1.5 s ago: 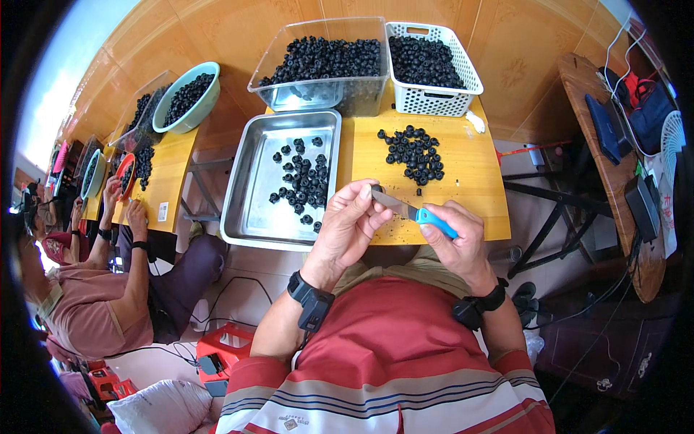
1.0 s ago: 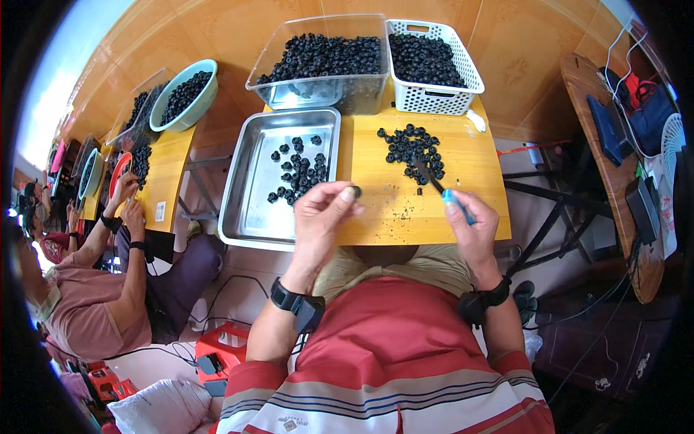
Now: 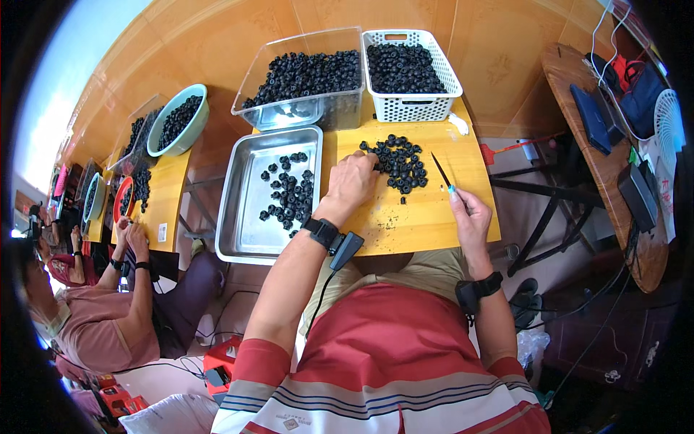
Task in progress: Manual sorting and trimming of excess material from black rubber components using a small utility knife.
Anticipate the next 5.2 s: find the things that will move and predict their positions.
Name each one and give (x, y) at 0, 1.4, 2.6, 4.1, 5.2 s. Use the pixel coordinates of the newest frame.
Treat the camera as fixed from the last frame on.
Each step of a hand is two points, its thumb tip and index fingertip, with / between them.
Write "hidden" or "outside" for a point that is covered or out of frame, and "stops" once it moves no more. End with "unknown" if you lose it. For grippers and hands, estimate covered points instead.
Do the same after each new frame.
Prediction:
small knife with blue handle: (451, 188) (404, 212) (413, 205) (443, 192) (441, 193)
small black rubber component: (377, 166) (371, 196) (367, 215) hidden hidden
small black rubber component: (364, 145) (364, 145) (364, 145) (365, 147) (377, 177)
left hand: (375, 174)/(374, 163) (363, 196)/(369, 189) (355, 218)/(364, 208) (359, 157)/(361, 144) (379, 181)/(379, 175)
right hand: (453, 196)/(452, 189) (406, 223)/(409, 205) (416, 214)/(415, 201) (445, 200)/(445, 193) (442, 202)/(443, 195)

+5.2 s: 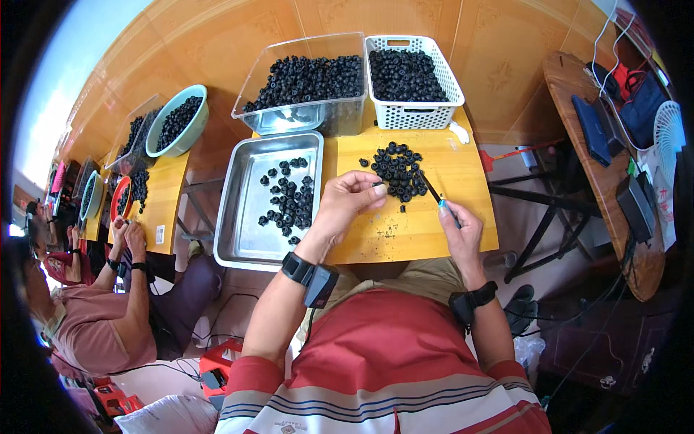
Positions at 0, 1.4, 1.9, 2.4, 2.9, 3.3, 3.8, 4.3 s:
small knife with blue handle: (441, 202) (409, 225) (417, 216) (446, 197) (446, 197) (442, 201) (437, 205) (408, 218)
small black rubber component: (378, 186) (375, 225) (367, 231) hidden hidden hidden hidden hidden
small black rubber component: (364, 163) (364, 163) (364, 163) (364, 163) (364, 163) (362, 161) (369, 179) (379, 195)
left hand: (380, 189)/(379, 183) (363, 230)/(371, 218) (356, 234)/(363, 224) (298, 202)/(295, 193) (354, 165)/(350, 155) (362, 165)/(360, 159) (363, 182)/(366, 176) (368, 198)/(376, 190)
right hand: (442, 211)/(442, 204) (407, 240)/(411, 224) (414, 231)/(414, 219) (444, 208)/(444, 200) (446, 208)/(445, 201) (444, 210)/(444, 203) (439, 212)/(441, 205) (412, 229)/(415, 214)

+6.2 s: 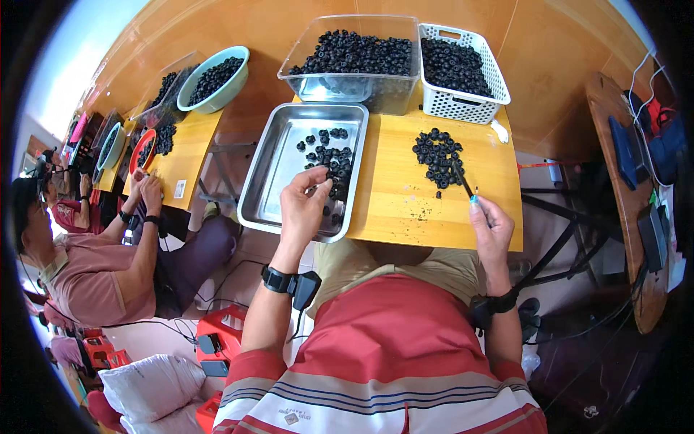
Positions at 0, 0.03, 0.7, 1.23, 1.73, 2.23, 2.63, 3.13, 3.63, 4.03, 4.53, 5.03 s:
left hand: (327, 184)/(325, 173) (327, 187)/(325, 176) (306, 249)/(291, 238) (301, 276)/(302, 274) (164, 187)/(163, 187) (173, 196)/(176, 189) (185, 216)/(189, 211) (211, 231)/(215, 228) (239, 250)/(242, 248) (262, 262)/(264, 260) (300, 278)/(302, 276) (299, 260)/(299, 263)
right hand: (474, 206)/(474, 199) (476, 205)/(476, 198) (488, 208)/(494, 194) (503, 263)/(513, 252) (488, 276)/(492, 269) (471, 297)/(465, 298) unknown

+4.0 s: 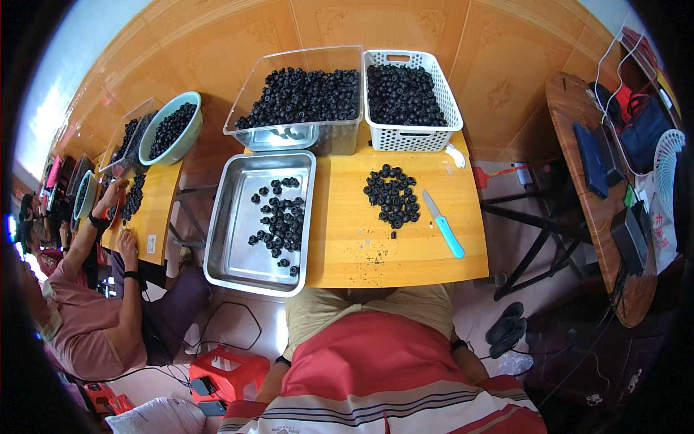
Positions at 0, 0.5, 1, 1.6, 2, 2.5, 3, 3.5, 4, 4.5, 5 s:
left hand: (239, 306)/(241, 303) (278, 317)/(279, 314) (272, 303)/(273, 306) (252, 289)/(249, 290) (308, 252)/(302, 250) (372, 174)/(368, 163) (384, 176)/(386, 162) (385, 178)/(386, 166) (387, 178)/(386, 167) (392, 177)/(388, 169) (368, 218)/(371, 213)

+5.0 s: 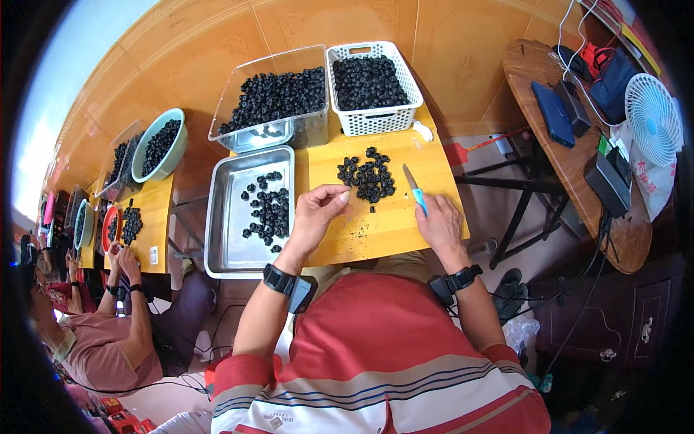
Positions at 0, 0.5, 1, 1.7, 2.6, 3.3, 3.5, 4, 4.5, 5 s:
small knife with blue handle: (418, 193) (425, 192) (410, 201) (373, 218) (375, 228) (384, 222) (374, 233) (383, 217) (406, 207) (412, 208)
small black rubber component: hidden (345, 210) (340, 208) (340, 214) (338, 221) (328, 231) (328, 231) (323, 234) hidden hidden
left hand: (345, 196)/(348, 192) (338, 206)/(341, 200) (330, 208)/(334, 202) (330, 217)/(333, 208) (329, 226)/(332, 222) (320, 234)/(323, 229) (320, 235)/(324, 228) (313, 237)/(316, 231) (275, 211)/(269, 202) (347, 193)/(346, 182)
right hand: (421, 207)/(426, 197) (434, 208)/(433, 189) (413, 220)/(410, 211) (373, 227)/(376, 220) (367, 240)/(374, 231) (381, 231)/(382, 224) (369, 243)/(372, 235) (378, 231)/(379, 223) (404, 216)/(404, 211) (411, 213)/(410, 209)

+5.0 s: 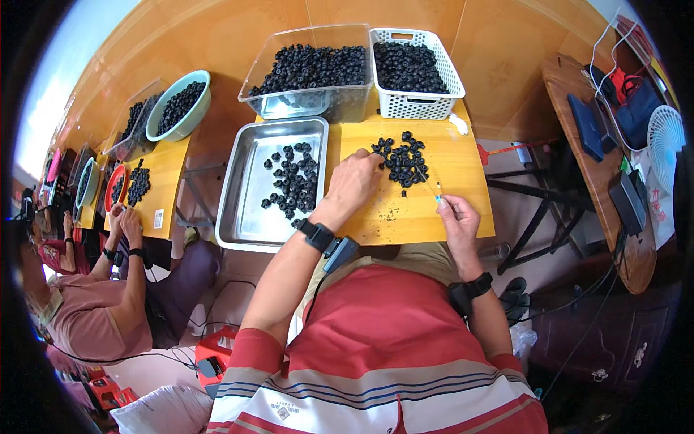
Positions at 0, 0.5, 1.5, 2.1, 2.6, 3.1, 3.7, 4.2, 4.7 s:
small knife with blue handle: (438, 199) (434, 199) (411, 201) (408, 209) (411, 206) (449, 188) stops
small black rubber component: (383, 165) (380, 170) (374, 183) (370, 196) (359, 198) hidden hidden hidden hidden
left hand: (378, 173)/(378, 163) (373, 174)/(378, 167) (365, 184)/(372, 175) (361, 196)/(366, 195) (351, 199)/(355, 197) (300, 190)/(294, 180) (387, 183)/(386, 172) (391, 185)/(391, 174) (388, 189)/(387, 181)
right hand: (441, 202)/(439, 199) (440, 204)/(438, 200) (417, 209)/(418, 203) (413, 216)/(415, 208) (416, 213)/(415, 206) (451, 192)/(450, 189) stops

